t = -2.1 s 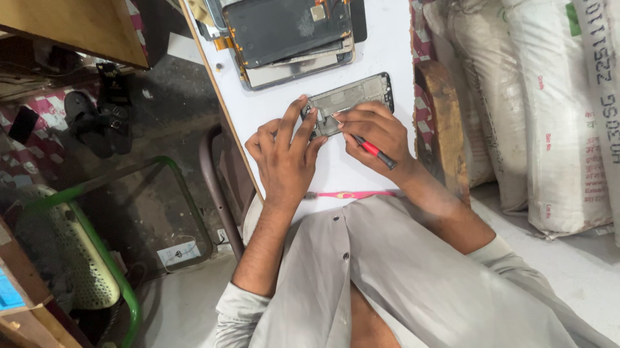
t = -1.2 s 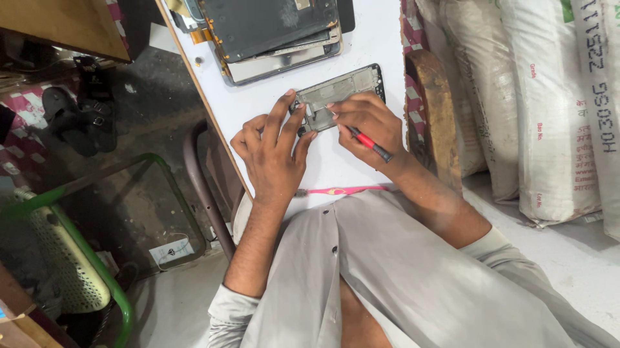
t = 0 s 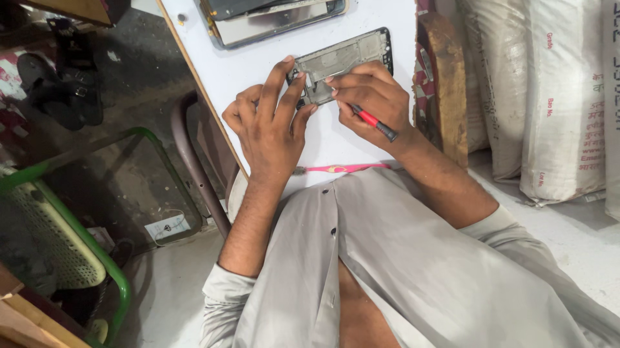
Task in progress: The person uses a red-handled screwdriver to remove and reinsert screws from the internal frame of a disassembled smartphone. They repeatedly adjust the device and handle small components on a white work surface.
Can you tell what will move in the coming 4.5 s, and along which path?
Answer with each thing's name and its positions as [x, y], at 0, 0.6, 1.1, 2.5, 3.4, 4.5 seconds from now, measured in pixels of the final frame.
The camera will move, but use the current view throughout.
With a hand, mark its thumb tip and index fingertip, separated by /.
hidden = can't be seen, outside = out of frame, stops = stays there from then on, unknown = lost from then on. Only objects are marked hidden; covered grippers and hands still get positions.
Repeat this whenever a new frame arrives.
red-handled screwdriver: [364, 115] [367, 116] [367, 117] [368, 114] [352, 129] [362, 117]
gray smartphone internal frame: [342, 68] [344, 68] [344, 69] [346, 69] [344, 52] [341, 60]
left hand: [317, 108]/[300, 79] [319, 110]/[302, 81] [319, 108]/[304, 80] [315, 103]/[303, 75] [326, 98]/[296, 65] [326, 103]/[309, 72]

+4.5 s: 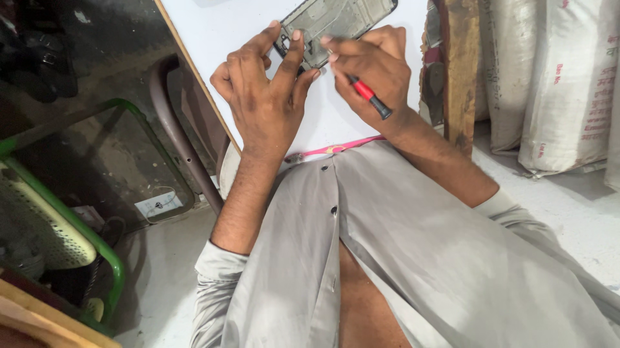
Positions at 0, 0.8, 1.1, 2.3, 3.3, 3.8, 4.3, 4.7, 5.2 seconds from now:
red-handled screwdriver: [359, 87] [360, 86] [354, 92] [358, 88] [452, 10] [454, 15] [433, 28] [430, 26] [425, 29]
gray smartphone internal frame: [335, 21] [335, 20] [336, 19] [337, 14] [348, 14] [353, 19] [337, 18] stops
left hand: [319, 73]/[298, 36] [319, 73]/[299, 36] [317, 72]/[299, 35] [318, 71]/[299, 35] [320, 78]/[306, 39] [322, 80]/[311, 48] [326, 89]/[282, 48] [255, 87]/[230, 71] [234, 99]/[215, 117]
right hand: [334, 65]/[335, 60] [333, 67]/[335, 67] [333, 65]/[333, 63] [333, 70]/[334, 64] outside/[453, 23] outside/[457, 34] [439, 16]/[419, 46] [423, 17]/[411, 44] [417, 21]/[408, 49]

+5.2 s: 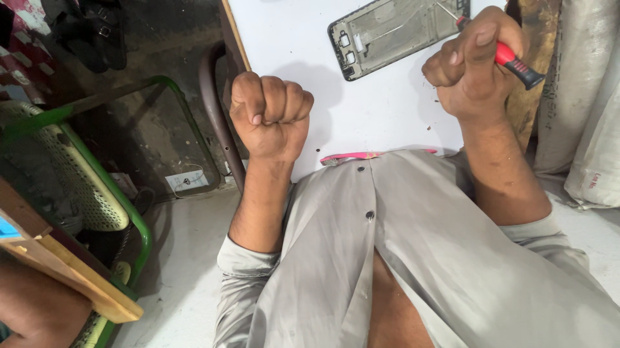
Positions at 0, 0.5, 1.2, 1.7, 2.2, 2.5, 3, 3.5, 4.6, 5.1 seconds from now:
red-handled screwdriver: [494, 46] [512, 36] [482, 72] [480, 92] [476, 88] [473, 90] [471, 85] [479, 89] [445, 88] [441, 135]
left hand: [274, 102]/[254, 118] [275, 101]/[254, 118] [282, 99]/[287, 115] [226, 120]/[272, 144] [272, 97]/[289, 147] [285, 106]/[293, 145] [258, 91]/[298, 84] [247, 97]/[296, 81] [274, 110]/[291, 81] [326, 172]/[296, 117]
right hand: [488, 39]/[468, 64] [527, 21]/[491, 58] [587, 38]/[457, 106] [495, 57]/[449, 119] [549, 38]/[437, 94] [552, 45]/[438, 110] [513, 60]/[448, 22] [466, 69]/[451, 70] [498, 61]/[408, 81] [377, 167]/[390, 134]

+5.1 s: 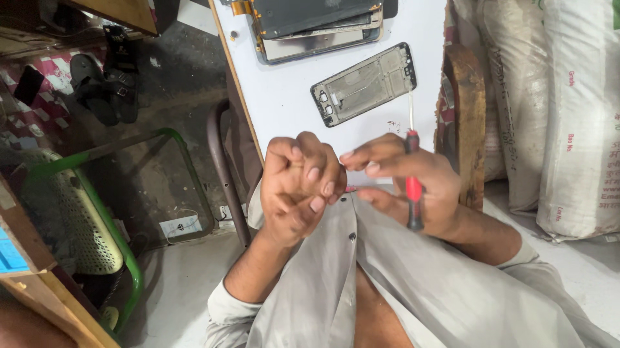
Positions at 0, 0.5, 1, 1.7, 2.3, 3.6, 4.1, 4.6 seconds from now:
red-handled screwdriver: [413, 169] [422, 183] [425, 186] [419, 192] [412, 199] [490, 148] [534, 133] [508, 134]
left hand: [322, 201]/[297, 157] [341, 211]/[310, 181] [338, 210]/[306, 182] [345, 205]/[319, 185] [349, 204]/[328, 184] [324, 197]/[296, 158] [314, 190]/[293, 164] [267, 185]/[283, 148]
right hand: [364, 197]/[373, 169] [354, 217]/[377, 192] [362, 208]/[381, 195] [359, 210]/[375, 205] [361, 207]/[370, 204] [428, 149]/[452, 145] [479, 119]/[498, 118] [515, 154]/[489, 117]

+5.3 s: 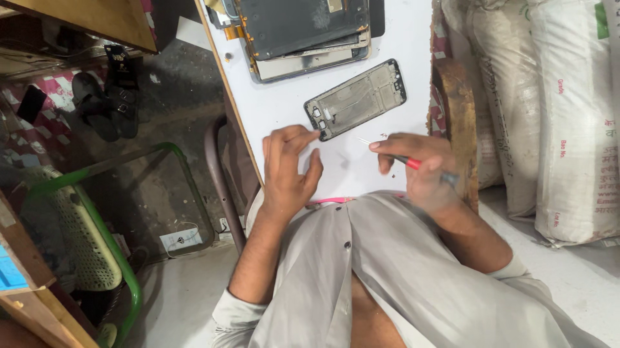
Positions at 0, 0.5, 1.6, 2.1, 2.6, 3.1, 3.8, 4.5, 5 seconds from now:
red-handled screwdriver: [409, 161] [375, 152] stops
left hand: [317, 151]/[314, 130] [335, 150]/[315, 109] [334, 146]/[322, 119] [333, 147]/[322, 120] stops
right hand: [425, 162]/[374, 144] [353, 147]/[353, 136] [361, 139]/[362, 134] [358, 141]/[360, 136] stops

